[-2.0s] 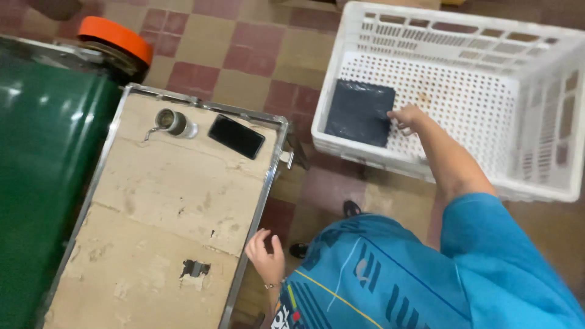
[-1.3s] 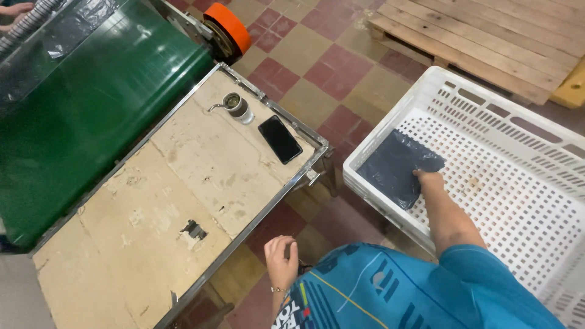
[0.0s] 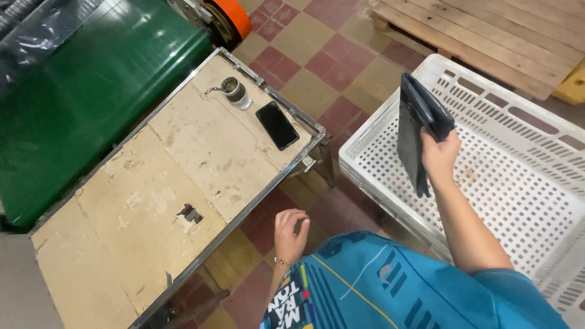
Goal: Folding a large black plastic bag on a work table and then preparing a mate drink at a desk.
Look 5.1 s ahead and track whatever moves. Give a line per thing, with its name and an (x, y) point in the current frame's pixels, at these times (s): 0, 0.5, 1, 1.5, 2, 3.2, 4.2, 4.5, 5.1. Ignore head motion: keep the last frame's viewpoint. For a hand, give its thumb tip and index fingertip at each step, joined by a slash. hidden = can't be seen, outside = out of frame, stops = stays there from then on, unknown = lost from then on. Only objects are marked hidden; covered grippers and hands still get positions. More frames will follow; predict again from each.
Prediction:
black plastic bag: (420, 128) (313, 233) (234, 252) (174, 244) (157, 218) (142, 238) (143, 235) (143, 234) (116, 223)
left hand: (307, 219)/(307, 218) (291, 238)/(279, 204) (218, 271)/(220, 266) (143, 255)/(141, 251) (206, 238)/(188, 227) (146, 294)/(148, 290) (154, 297)/(151, 283) (139, 282)/(136, 282) (70, 255)/(69, 254)
right hand: (426, 128)/(431, 121) (355, 229)/(333, 215) (273, 233)/(263, 218) (230, 225)/(226, 223) (204, 200)/(209, 196) (211, 212)/(212, 191) (212, 215)/(208, 207) (203, 219)/(204, 200) (163, 166)/(154, 163)

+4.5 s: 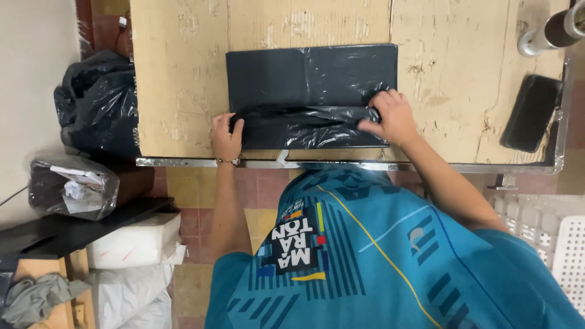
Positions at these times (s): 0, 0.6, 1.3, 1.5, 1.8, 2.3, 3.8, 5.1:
black plastic bag: (312, 97) (309, 74) (311, 42) (309, 47) (308, 49) (306, 61) (301, 59) (301, 57)
left hand: (241, 118)/(235, 114) (208, 32)/(204, 29) (244, 109)/(227, 101) (242, 124)/(221, 127) (236, 118)/(228, 122) (253, 105)/(238, 92) (291, 6)/outside outside
right hand: (357, 126)/(372, 106) (390, 32)/(391, 20) (384, 45)/(405, 36) (373, 98)/(397, 81) (373, 105)/(390, 83) (382, 84)/(391, 69) outside (341, 31)/(346, 16)

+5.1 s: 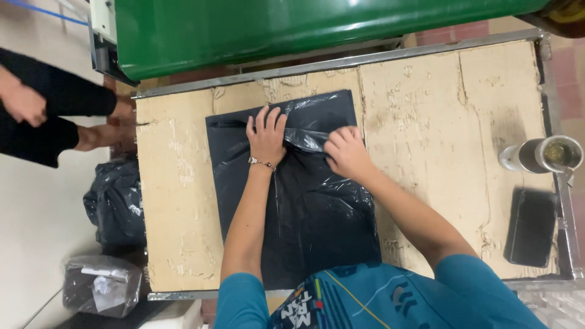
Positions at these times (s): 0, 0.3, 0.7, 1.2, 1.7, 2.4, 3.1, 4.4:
black plastic bag: (292, 190) (295, 192) (301, 187) (301, 185) (295, 205) (291, 212) (291, 238) (281, 203)
left hand: (276, 132)/(284, 117) (264, 153)/(267, 136) (246, 136)/(241, 124) (290, 161)/(298, 164) (214, 157)/(203, 151) (230, 175)/(219, 166) (229, 240)/(208, 222) (230, 229)/(215, 226)
right hand: (327, 159)/(329, 151) (338, 160)/(337, 153) (326, 111)/(329, 92) (320, 116)/(323, 100) (347, 176)/(341, 170) (346, 193)/(342, 194) (358, 264)/(352, 263) (328, 174)/(339, 166)

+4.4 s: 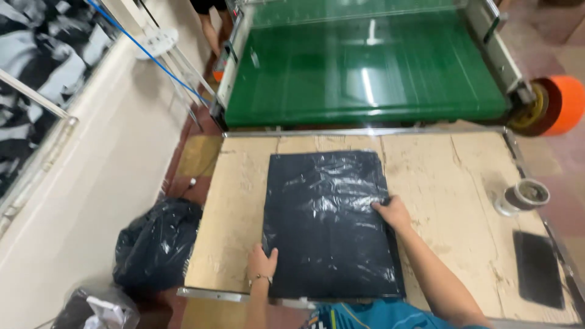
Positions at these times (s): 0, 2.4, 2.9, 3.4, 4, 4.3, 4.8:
black plastic bag: (329, 225) (345, 216) stops
left hand: (275, 248)/(261, 246) (369, 215)/(357, 193) (364, 212)/(353, 191) (322, 211)/(308, 192) (311, 210)/(294, 195) stops

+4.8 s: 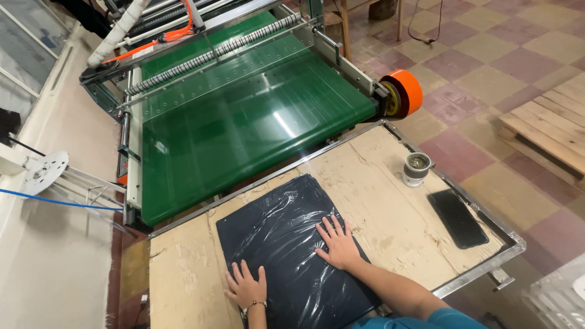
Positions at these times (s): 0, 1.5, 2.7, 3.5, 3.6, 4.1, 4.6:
black plastic bag: (292, 256) (292, 256) (295, 261) (297, 283) (299, 286) (296, 280) (295, 292)
left hand: (261, 266)/(242, 261) (261, 267)/(242, 262) (267, 276)/(248, 266) (223, 275)/(251, 268) (208, 279)/(233, 273) (224, 268)/(238, 271) (244, 319)/(237, 304)
right hand: (314, 250)/(316, 224) (312, 250)/(315, 223) (311, 204)/(304, 180) (337, 234)/(334, 231) (343, 243)/(339, 243) (337, 218)/(332, 213) (359, 268)/(354, 266)

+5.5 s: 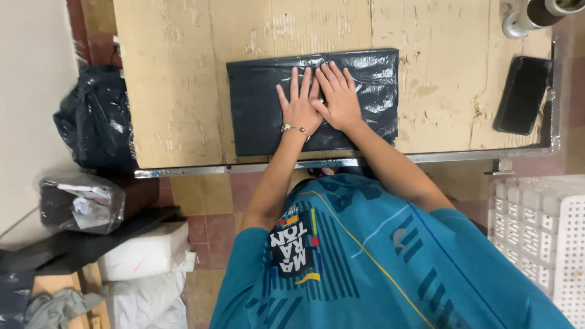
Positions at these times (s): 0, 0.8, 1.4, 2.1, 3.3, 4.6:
black plastic bag: (314, 102) (318, 101) (320, 104) (321, 105) (500, 180) outside
left hand: (326, 99)/(318, 73) (286, 163)/(280, 161) (278, 108)/(272, 112) (279, 89)/(265, 76) (471, 151)/(480, 146) (412, 178)/(410, 164)
right hand: (309, 99)/(315, 70) (295, 170)/(290, 128) (346, 117)/(342, 119) (356, 127)/(362, 127) (500, 188)/(505, 167) (531, 33)/outside

